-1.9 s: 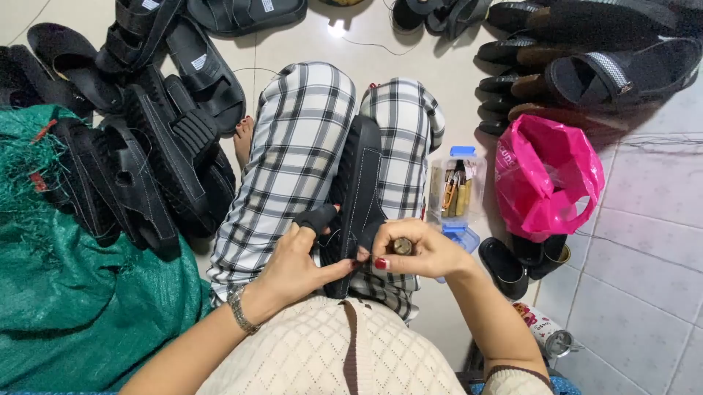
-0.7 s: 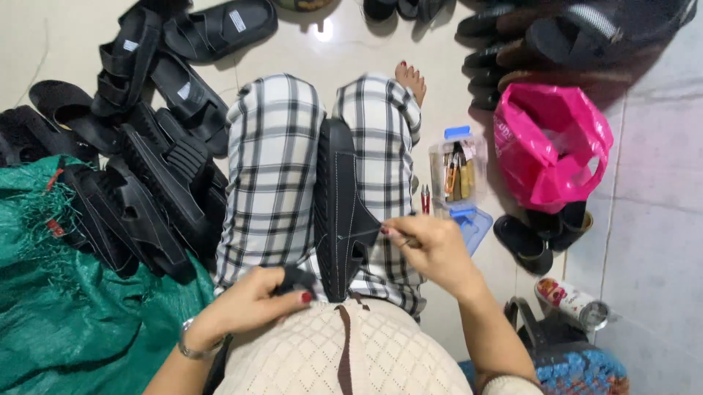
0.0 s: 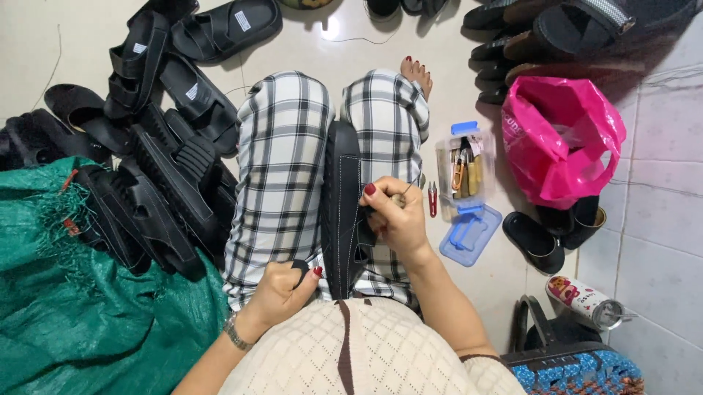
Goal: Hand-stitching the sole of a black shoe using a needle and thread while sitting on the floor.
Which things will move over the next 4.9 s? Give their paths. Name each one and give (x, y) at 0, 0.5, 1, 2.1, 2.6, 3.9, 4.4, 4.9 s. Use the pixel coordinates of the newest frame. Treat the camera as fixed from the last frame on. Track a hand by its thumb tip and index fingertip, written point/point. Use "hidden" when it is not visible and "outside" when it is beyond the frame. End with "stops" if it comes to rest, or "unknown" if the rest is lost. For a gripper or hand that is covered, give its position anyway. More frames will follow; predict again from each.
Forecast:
wooden-handled stitching awl: (393, 200) (456, 219) (378, 228) (361, 231) (355, 229) (385, 243) (598, 193) (418, 231)
thin white stitching thread: (354, 227) (356, 226) (328, 235) (328, 235) (326, 237) (355, 230) (330, 227) (346, 233)
left hand: (317, 271)/(293, 297) (165, 238)/(135, 235) (327, 269)/(324, 174) (331, 268)/(327, 182) (312, 257)/(319, 244) (352, 262)/(322, 241) (189, 220)/(177, 206) (321, 270)/(316, 277)
right hand: (370, 187)/(364, 201) (447, 219)/(423, 184) (382, 241)/(352, 219) (355, 241)/(341, 224) (360, 240)/(355, 228) (389, 240)/(384, 239) (570, 169)/(578, 151) (393, 236)/(389, 245)

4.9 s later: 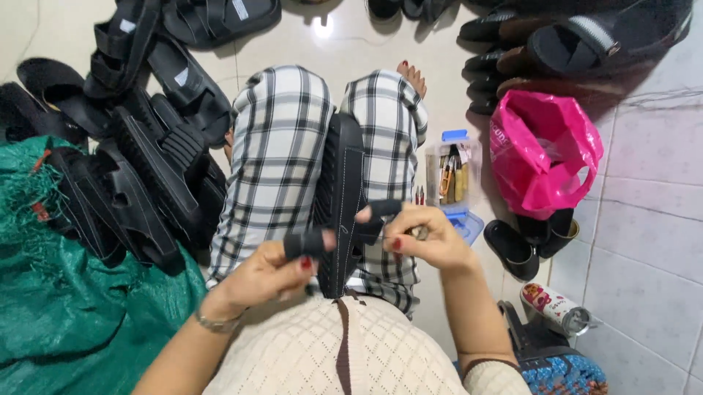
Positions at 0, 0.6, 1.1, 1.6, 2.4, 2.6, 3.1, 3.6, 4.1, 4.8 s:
wooden-handled stitching awl: (416, 232) (412, 192) (380, 221) (379, 217) (361, 218) (358, 221) (389, 240) (398, 229) (402, 230) (391, 215)
thin white stitching thread: (345, 230) (351, 221) (324, 223) (324, 223) (321, 220) (325, 221) (345, 221) (348, 220) (350, 222) (345, 213)
left hand: (320, 266)/(314, 272) (295, 267)/(283, 282) (303, 245)/(290, 158) (328, 258)/(328, 168) (309, 250)/(309, 241) (313, 237)/(322, 224) (350, 249)/(327, 228) (343, 252)/(317, 196) (349, 255)/(324, 205) (287, 220)/(288, 211)
right hand: (392, 235)/(386, 244) (393, 184)/(394, 179) (376, 234)/(351, 211) (380, 233)/(351, 208) (361, 228)/(367, 222) (359, 227)/(362, 224) (399, 245)/(373, 219) (365, 248)/(366, 236) (376, 247)/(383, 254) (385, 195)/(389, 200)

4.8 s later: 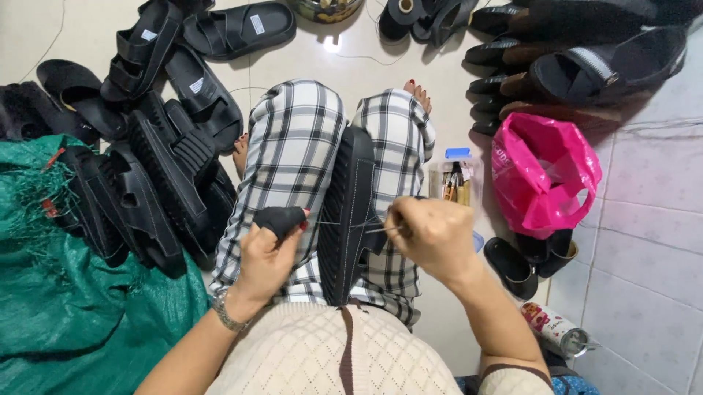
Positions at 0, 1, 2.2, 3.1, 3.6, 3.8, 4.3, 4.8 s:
wooden-handled stitching awl: (398, 228) (437, 237) (389, 229) (374, 226) (360, 227) (362, 228) (365, 233) (405, 239)
thin white stitching thread: (351, 225) (356, 232) (330, 227) (330, 227) (328, 226) (322, 223) (339, 232) (352, 226)
left hand: (295, 230)/(297, 221) (322, 271)/(337, 233) (327, 256)/(325, 164) (334, 260)/(339, 180) (321, 245)/(316, 213) (300, 256)/(312, 240) (342, 258)/(321, 249) (347, 255)/(322, 200)
right hand: (392, 208)/(396, 213) (408, 250)/(407, 254) (388, 242)/(362, 216) (381, 247)/(355, 215) (361, 235)/(361, 220) (366, 241)/(364, 227) (377, 252)/(353, 220) (370, 254)/(373, 241)

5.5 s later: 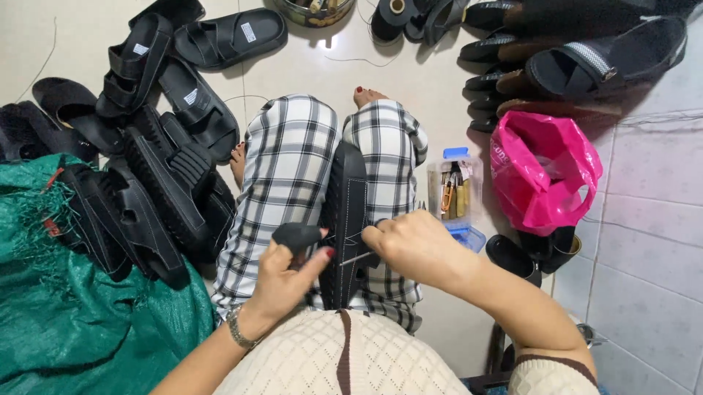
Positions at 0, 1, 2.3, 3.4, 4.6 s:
wooden-handled stitching awl: (371, 253) (489, 230) (387, 232) (367, 229) (414, 245)
thin white stitching thread: (353, 239) (357, 238) (345, 234) (329, 232) (365, 229)
left hand: (332, 258)/(327, 230) (329, 281)/(349, 253) (330, 266)/(333, 181) (318, 269)/(319, 258) (355, 259)/(324, 235)
right hand: (384, 240)/(378, 239) (481, 242)/(468, 251) (387, 246)/(357, 223) (362, 231)/(372, 231) (395, 252)/(397, 248)

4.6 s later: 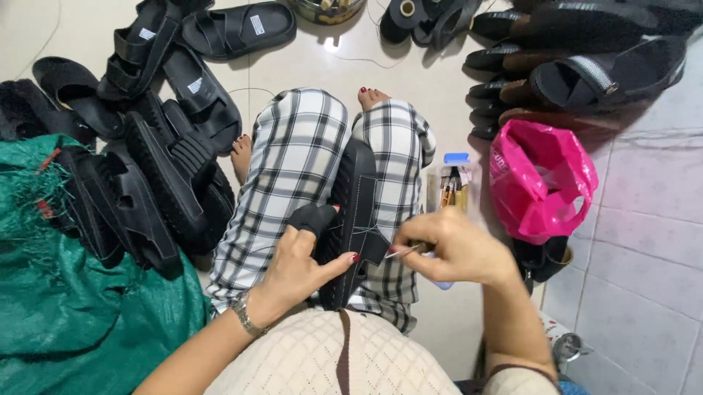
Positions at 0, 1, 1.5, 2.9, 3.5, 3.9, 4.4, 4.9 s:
wooden-handled stitching awl: (414, 248) (416, 250) (410, 198) (383, 231) (369, 230) (366, 233) (405, 248) (407, 257)
thin white stitching thread: (365, 230) (367, 237) (359, 225) (329, 235) (330, 232) (333, 231) (357, 228) (358, 230)
left hand: (353, 261)/(323, 235) (313, 271)/(293, 277) (332, 252)/(298, 274) (338, 263)/(341, 180) (320, 262)/(314, 255) (323, 247)/(325, 236) (304, 225)/(306, 208) (320, 233)/(320, 215)
right hand: (396, 255)/(397, 251) (392, 252)/(394, 251) (387, 192)/(387, 200) (390, 249)/(360, 218) (368, 235)/(373, 235) (369, 238)/(359, 229) (378, 249)/(373, 240) (395, 264)/(388, 266)

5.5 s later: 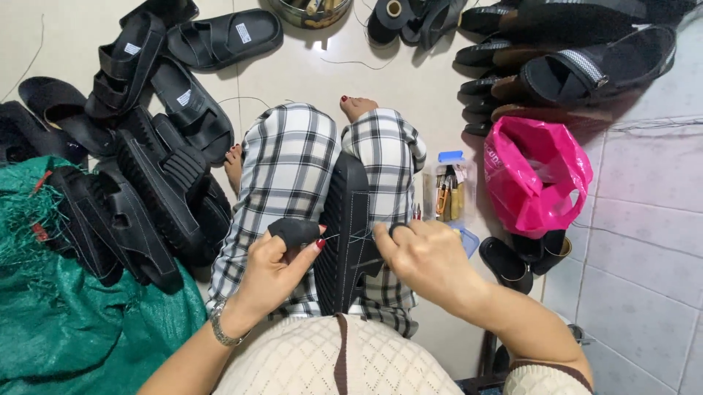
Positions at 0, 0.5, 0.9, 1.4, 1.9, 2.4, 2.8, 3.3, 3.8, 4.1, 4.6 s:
wooden-handled stitching awl: (398, 241) (510, 220) (410, 237) (429, 196) (385, 231) (384, 233) (375, 234) (366, 228) (365, 231) (371, 240) (400, 245)
thin white stitching thread: (351, 235) (334, 231) (349, 241) (354, 230) (327, 233) (327, 233) (327, 233) (324, 234) (324, 229) (338, 238) (351, 232)
left hand: (319, 247)/(321, 229) (237, 225)/(234, 200) (318, 278)/(334, 241) (295, 276)/(271, 296) (305, 252)/(294, 169) (333, 266)/(334, 185) (333, 268)/(334, 184) (308, 249)/(301, 245) (318, 245)/(316, 229) (344, 262)/(320, 246) (304, 235)/(301, 217)
right hand: (391, 238)/(379, 228) (491, 215)/(495, 186) (388, 255)/(383, 257) (408, 188)/(413, 178) (382, 244)/(358, 223) (386, 248)/(359, 219) (365, 235)/(347, 224) (365, 236)/(368, 226) (368, 231)/(329, 211) (384, 246)/(345, 218) (373, 246)/(375, 232)

